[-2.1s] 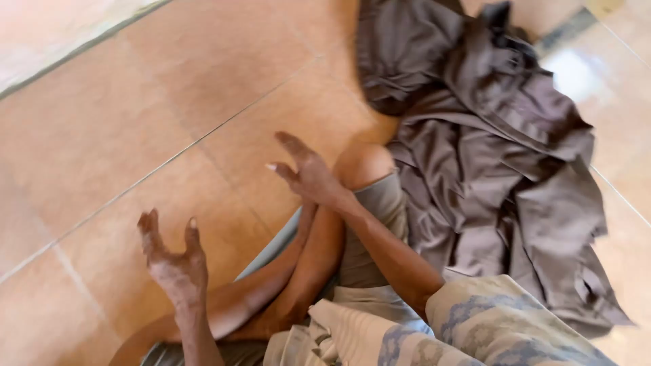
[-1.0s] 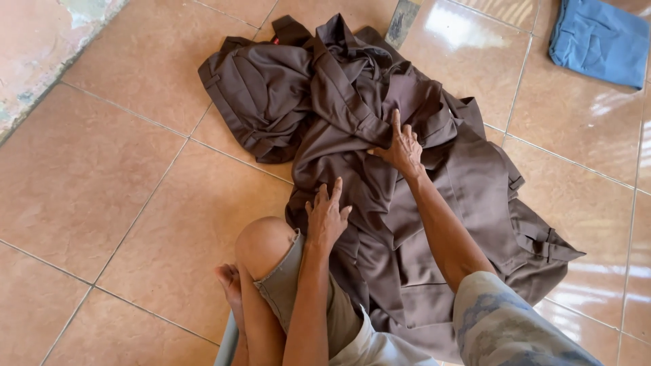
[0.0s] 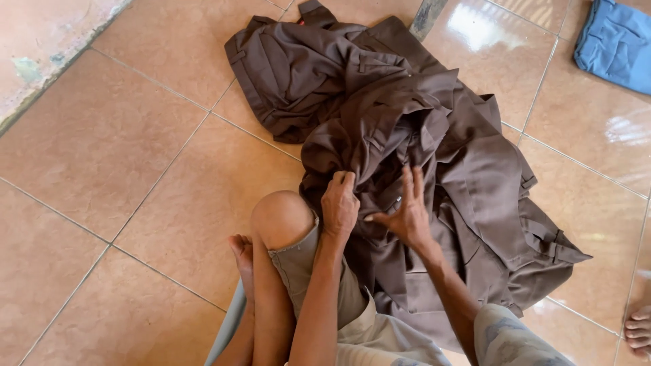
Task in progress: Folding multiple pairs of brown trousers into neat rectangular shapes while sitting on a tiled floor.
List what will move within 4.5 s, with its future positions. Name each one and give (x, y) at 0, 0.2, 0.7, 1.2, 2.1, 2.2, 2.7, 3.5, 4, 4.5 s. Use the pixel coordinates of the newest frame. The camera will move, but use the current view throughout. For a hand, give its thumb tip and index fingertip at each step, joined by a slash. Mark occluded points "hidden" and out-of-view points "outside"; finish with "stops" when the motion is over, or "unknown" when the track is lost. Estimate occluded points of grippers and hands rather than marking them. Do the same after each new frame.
brown trousers: (376, 137) (375, 139) (359, 137) (296, 198) outside (157, 362) outside outside outside outside
left hand: (347, 191)/(353, 181) (359, 206)/(368, 199) (356, 184)/(318, 145) (296, 204)/(252, 202) outside outside outside outside outside outside
right hand: (371, 218)/(405, 165) (394, 191)/(401, 144) (347, 148)/(346, 134) (292, 201)/(282, 202) (245, 266)/(217, 229) (238, 254)/(223, 231) outside outside outside (192, 361)/(196, 341)

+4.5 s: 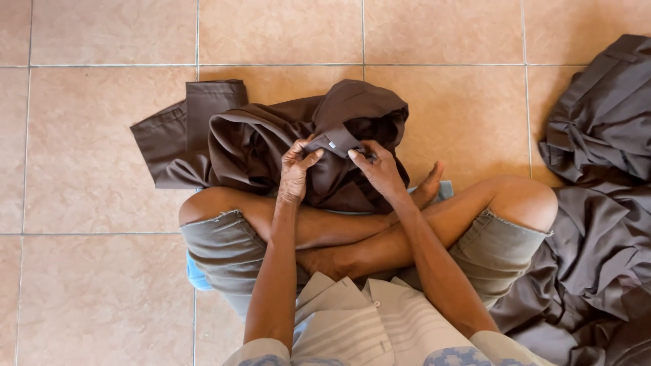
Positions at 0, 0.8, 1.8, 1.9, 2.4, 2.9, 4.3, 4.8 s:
brown trousers: (300, 137) (298, 135) (294, 131) (297, 130) (298, 130) (297, 130) (288, 124) (288, 134)
left hand: (323, 150)/(316, 142) (329, 157)/(316, 144) (335, 166)/(324, 141) (323, 166)/(321, 145) (345, 182)/(326, 146) (346, 183)/(338, 159) (208, 121)/(211, 122) (354, 142)/(348, 124)
right hand: (352, 154)/(358, 148) (340, 222)/(342, 218) (369, 145)/(372, 121) (372, 166)/(369, 152) (347, 182)/(336, 169) (349, 174)/(341, 165) (376, 166)/(377, 174) (375, 178)/(370, 141)

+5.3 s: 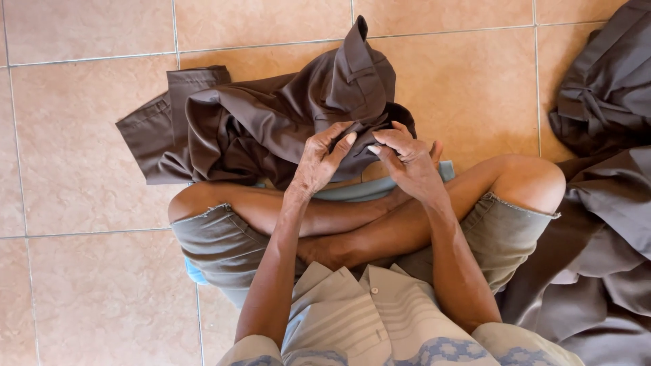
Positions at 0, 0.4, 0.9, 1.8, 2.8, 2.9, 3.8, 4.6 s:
brown trousers: (290, 122) (279, 114) (281, 117) (345, 84) (327, 79) (326, 75) (308, 76) (315, 76)
left hand: (354, 136)/(359, 127) (338, 126)/(327, 121) (388, 141)/(377, 133) (229, 100)/(235, 107) (174, 134)/(175, 146) (171, 134)/(172, 147) (159, 129)/(164, 139) (155, 134)/(159, 141)
right hand: (376, 148)/(371, 138) (360, 148)/(367, 132) (233, 173)/(241, 114) (344, 183)/(335, 145) (431, 109)/(450, 117) (424, 108)/(439, 119) (389, 105)/(401, 82) (405, 100)/(405, 99)

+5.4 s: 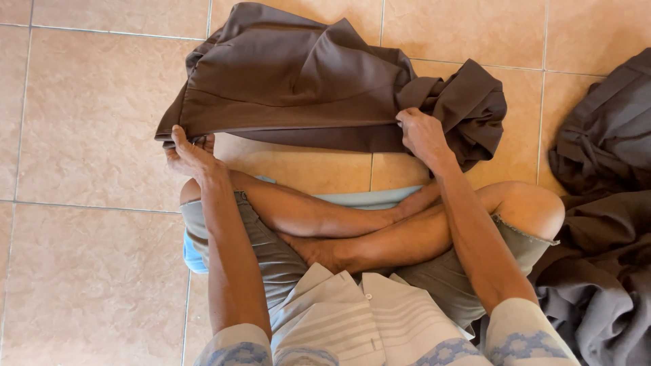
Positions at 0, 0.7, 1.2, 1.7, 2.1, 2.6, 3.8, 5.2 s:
brown trousers: (331, 91) (339, 85) (345, 93) (335, 87) (267, 108) (296, 96) (328, 98) (314, 99)
left hand: (171, 123)/(173, 133) (170, 119)/(170, 132) (257, 110)/(219, 104) (311, 91)/(328, 73) (221, 95)/(229, 72) (233, 128)/(237, 109) (218, 146)/(220, 127) (212, 141)/(212, 124)
right hand: (404, 124)/(401, 123) (419, 123)/(412, 115) (411, 106)/(407, 110) (378, 124)/(388, 117) (340, 202)/(361, 193) (419, 123)/(422, 95) (506, 77)/(528, 75) (422, 139)/(426, 126)

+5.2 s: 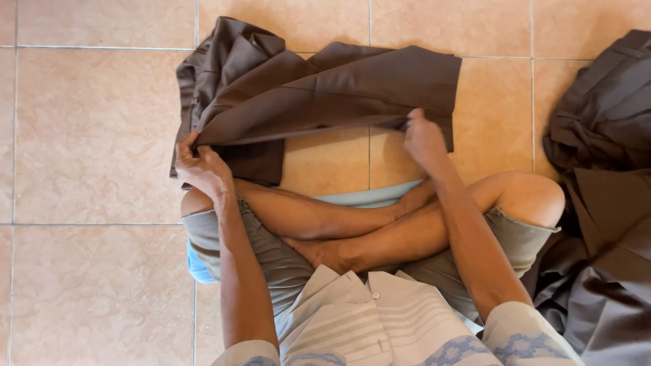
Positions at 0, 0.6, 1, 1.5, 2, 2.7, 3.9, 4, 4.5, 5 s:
brown trousers: (300, 102) (303, 110) (305, 44) (317, 98) (301, 94) (294, 99) (289, 97) (289, 98) (298, 99) (303, 102)
left hand: (200, 150)/(198, 133) (250, 146)/(261, 140) (186, 87)/(186, 60) (249, 155)/(248, 149) (265, 149)/(260, 124) (290, 148)/(292, 148) (296, 158)/(305, 140) (298, 158)/(305, 141) (304, 160)/(312, 143) (320, 161)/(325, 142)
right hand: (411, 135)/(414, 123) (480, 84)/(471, 74) (511, 44)/(495, 32) (419, 137)/(415, 128) (434, 117)/(443, 118) (436, 114)/(440, 117) (432, 96)/(429, 98) (437, 101)/(433, 108) (434, 104)/(440, 106) (448, 112)/(462, 109)

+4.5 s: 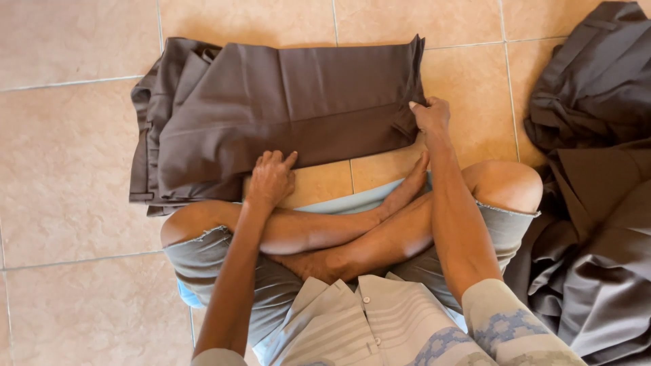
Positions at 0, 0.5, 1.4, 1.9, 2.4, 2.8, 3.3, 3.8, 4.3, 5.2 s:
brown trousers: (277, 114) (281, 116) (288, 118) (287, 116) (273, 118) (271, 120) (249, 124) (289, 120) (298, 116) (289, 114)
left hand: (288, 174)/(294, 156) (304, 173)/(306, 154) (310, 174)/(310, 159) (310, 173)/(311, 158) (311, 171)/(311, 158) (335, 142)/(326, 142) (238, 162)/(230, 164) (261, 153)/(254, 152) (292, 147)/(281, 142) (321, 137)/(308, 130)
right hand: (413, 104)/(419, 106) (427, 112)/(440, 107) (435, 99)/(456, 95) (397, 110)/(400, 105) (399, 110)/(413, 106) (398, 106)/(411, 110) (362, 121)/(367, 123) (442, 108)/(441, 107) (435, 113)/(458, 112) (426, 101)/(440, 94)

